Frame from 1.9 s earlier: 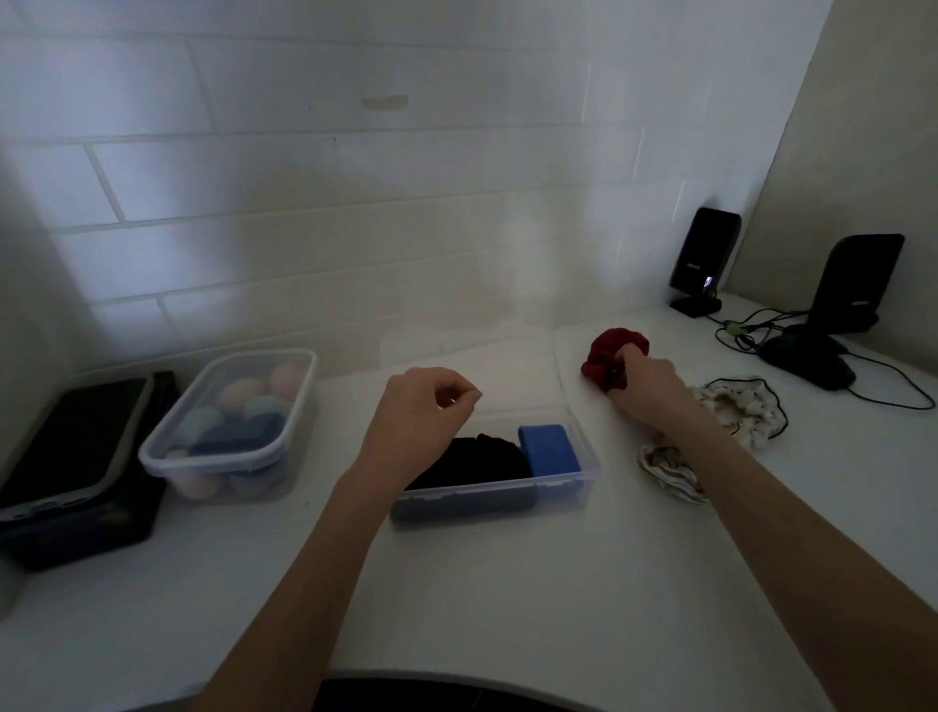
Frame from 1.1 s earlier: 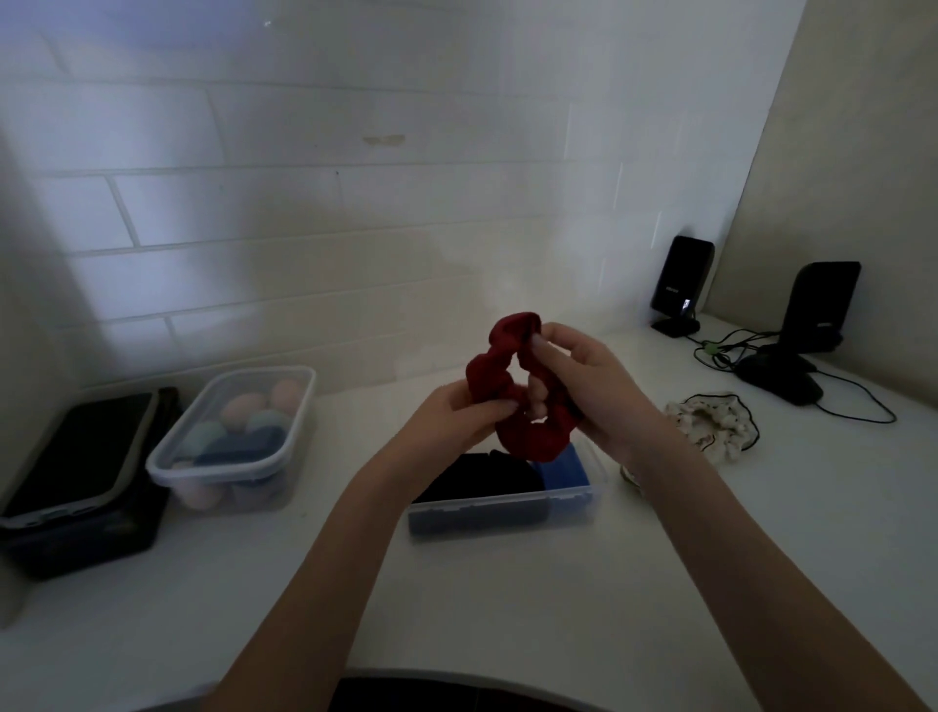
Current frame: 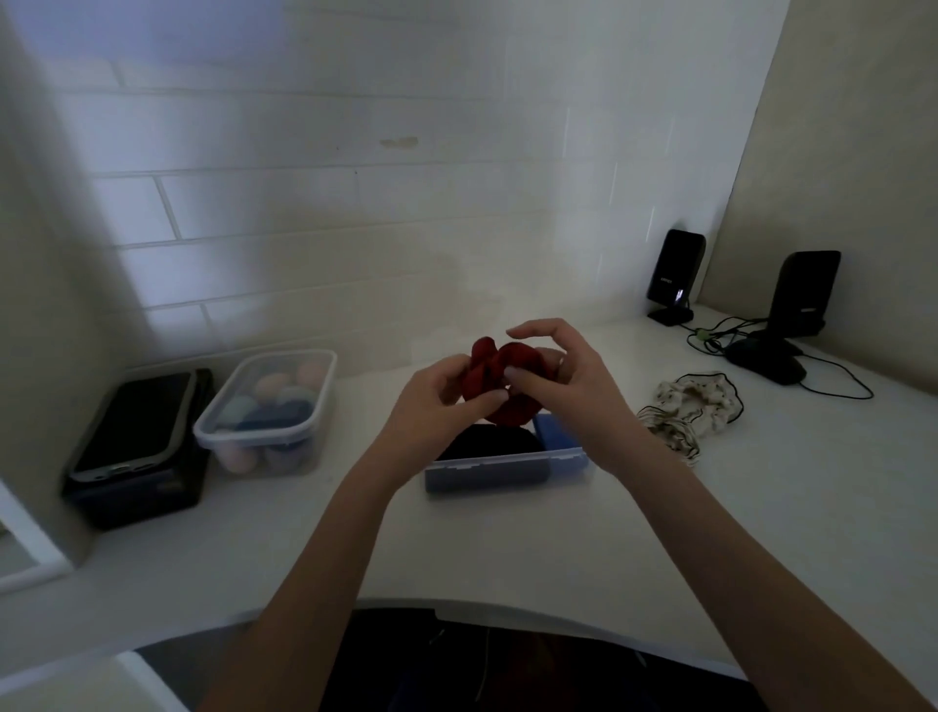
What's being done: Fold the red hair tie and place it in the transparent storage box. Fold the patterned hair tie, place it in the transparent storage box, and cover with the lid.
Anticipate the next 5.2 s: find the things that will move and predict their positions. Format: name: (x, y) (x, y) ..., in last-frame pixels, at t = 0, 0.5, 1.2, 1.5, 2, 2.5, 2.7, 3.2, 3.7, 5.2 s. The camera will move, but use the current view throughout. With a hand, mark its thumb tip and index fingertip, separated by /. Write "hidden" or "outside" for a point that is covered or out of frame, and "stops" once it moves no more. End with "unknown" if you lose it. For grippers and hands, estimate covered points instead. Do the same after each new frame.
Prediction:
red scrunchie hair tie: (501, 380) (477, 392) (453, 426) (456, 436) (458, 440) (456, 441) (460, 440) (460, 441) (457, 440) (466, 453)
cream patterned hair tie bunch: (689, 413) (689, 413) (689, 413) (689, 413) (689, 413) (689, 413) (689, 413) (689, 413) (689, 413) (568, 399)
left hand: (504, 392)/(502, 374) (485, 415)/(490, 375) (451, 430)/(465, 402) (447, 429)/(444, 419) (433, 438)/(435, 438) (447, 446)/(441, 440) (467, 452)/(438, 450) (468, 478)/(440, 444) (452, 453)/(432, 441) (562, 395)/(567, 381)
right hand: (508, 372)/(510, 335) (490, 381)/(487, 363) (472, 426)/(454, 404) (460, 449)/(444, 423) (463, 475)/(448, 440) (462, 454)/(453, 431) (457, 450)/(448, 433) (457, 464)/(455, 444) (477, 441)/(456, 403) (588, 286)/(545, 309)

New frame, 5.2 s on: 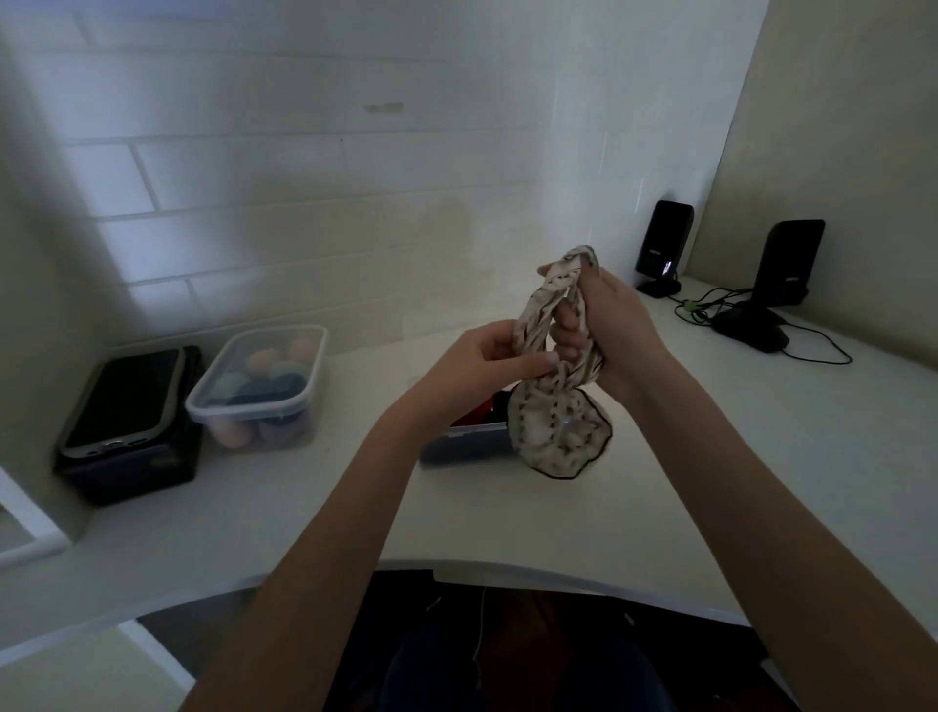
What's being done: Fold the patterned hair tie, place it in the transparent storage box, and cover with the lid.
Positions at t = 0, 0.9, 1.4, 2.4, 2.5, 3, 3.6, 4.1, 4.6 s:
cream patterned hair tie bunch: (560, 367) (505, 354) (505, 352) (510, 357) (516, 363) (519, 393) (534, 404) stops
left hand: (555, 360)/(560, 346) (532, 371)/(514, 302) (472, 326)/(472, 333) (484, 359)/(479, 314) (491, 372)/(496, 331) (497, 411)/(515, 378) (504, 409)/(506, 395) (496, 409)/(500, 396) (495, 408)/(499, 399)
right hand: (580, 252)/(538, 276) (519, 356)/(499, 339) (532, 340)/(529, 313) (552, 361)/(558, 341) (558, 364)/(545, 351) (543, 399)/(522, 373) (566, 398)/(535, 376) (555, 400)/(541, 387) (565, 416)/(524, 384)

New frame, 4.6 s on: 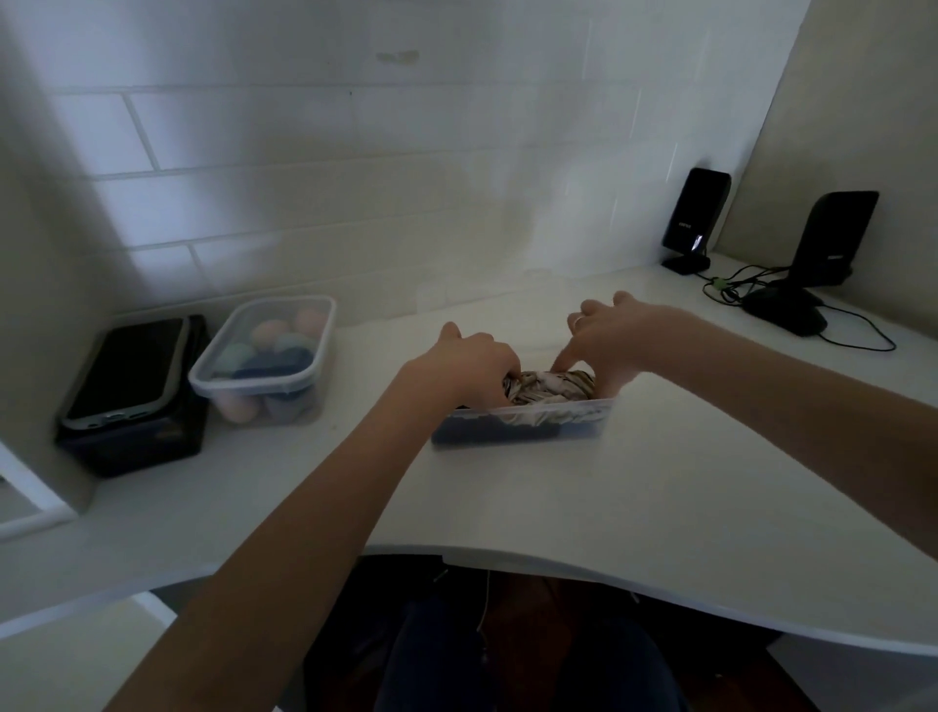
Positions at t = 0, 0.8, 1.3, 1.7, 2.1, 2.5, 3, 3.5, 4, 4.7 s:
cream patterned hair tie bunch: (550, 391) (547, 394) (546, 383) (533, 393) (530, 394) (537, 380) stops
transparent storage box with hinged lid: (520, 410) (520, 410) (520, 410) (520, 410) (520, 410) (520, 410) (515, 394) (515, 394) (517, 385) (485, 359)
left hand: (510, 389)/(514, 379) (507, 384)/(512, 376) (454, 377)/(484, 353) (472, 388)/(497, 368) (466, 392)/(492, 388) (427, 309)/(426, 298) (402, 316)/(438, 355) (477, 382)/(447, 364) (502, 399)/(497, 358) (470, 376)/(469, 340)
right hand: (584, 400)/(541, 365) (578, 390)/(544, 363) (555, 370)/(525, 330) (526, 403)/(491, 373) (529, 400)/(495, 376) (589, 301)/(584, 299) (601, 301)/(575, 342) (572, 366)/(562, 332) (534, 390)/(532, 349) (527, 361)/(505, 332)

